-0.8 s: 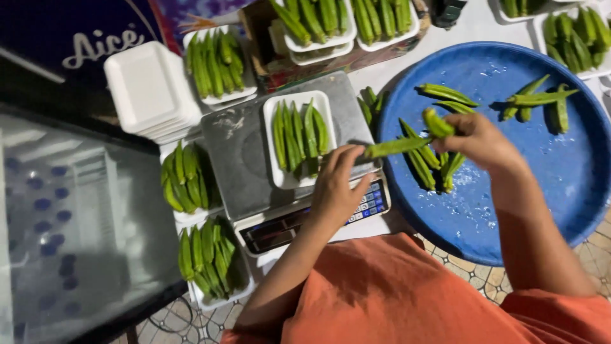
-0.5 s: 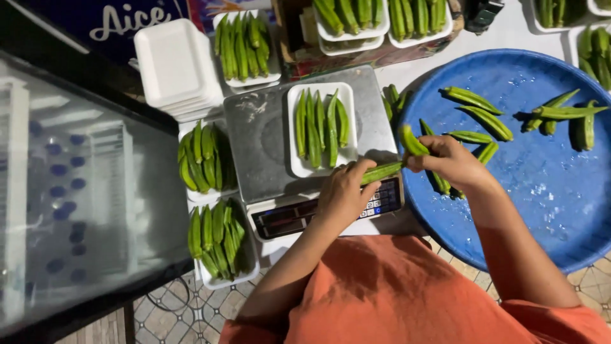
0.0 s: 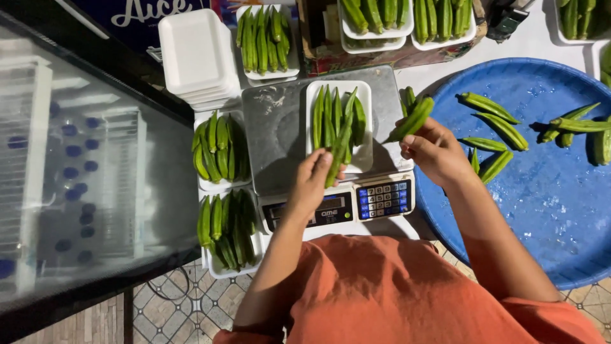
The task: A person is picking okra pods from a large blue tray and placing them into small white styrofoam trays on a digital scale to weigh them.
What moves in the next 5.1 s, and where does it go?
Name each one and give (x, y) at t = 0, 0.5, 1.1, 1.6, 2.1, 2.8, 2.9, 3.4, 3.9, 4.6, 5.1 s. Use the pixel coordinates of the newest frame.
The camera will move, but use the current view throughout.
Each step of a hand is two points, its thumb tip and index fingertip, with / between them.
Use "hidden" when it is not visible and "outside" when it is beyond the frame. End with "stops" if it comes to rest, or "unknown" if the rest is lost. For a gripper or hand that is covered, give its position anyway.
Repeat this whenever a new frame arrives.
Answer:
long okra pod: (339, 153) (322, 122) (306, 123) (307, 123) (311, 119) (369, 131) (367, 132) (365, 131) (370, 136) (384, 154) (363, 139)
short okra pod: (412, 119) (401, 123) (354, 96) (340, 107) stops
left hand: (327, 156)/(333, 152) (327, 130)/(321, 123) (313, 133)/(306, 127) (315, 134)/(309, 127) (313, 131)/(307, 124) (358, 139)/(358, 132) (355, 141)/(357, 134) (351, 140)/(347, 131) (369, 146)/(362, 134) (379, 165)/(377, 148) (369, 156)/(356, 141)
right hand: (406, 139)/(404, 129) (400, 132)/(402, 111) (358, 114)/(355, 89) (348, 122)/(335, 111) (357, 108)/(351, 99) (360, 153)/(369, 137) (361, 154)/(370, 138) (364, 155)/(371, 135) (379, 145)/(386, 130) (405, 113)/(406, 119) (367, 171)/(370, 149)

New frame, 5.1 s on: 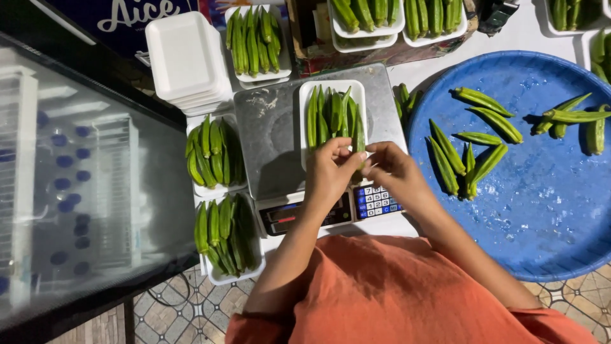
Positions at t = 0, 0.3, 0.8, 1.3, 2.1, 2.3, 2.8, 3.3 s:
left hand: (365, 157)/(351, 142) (347, 142)/(343, 136) (314, 140)/(314, 132) (310, 142)/(309, 133) (313, 142)/(312, 133) (311, 141)/(310, 133) (300, 158)/(297, 158) (302, 161)/(299, 151)
right hand: (363, 173)/(365, 150) (353, 162)/(365, 143) (345, 159)/(362, 137) (353, 158)/(367, 133) (359, 154)/(366, 123) (358, 154)/(371, 122) (391, 159)/(387, 158) (368, 166)/(364, 156)

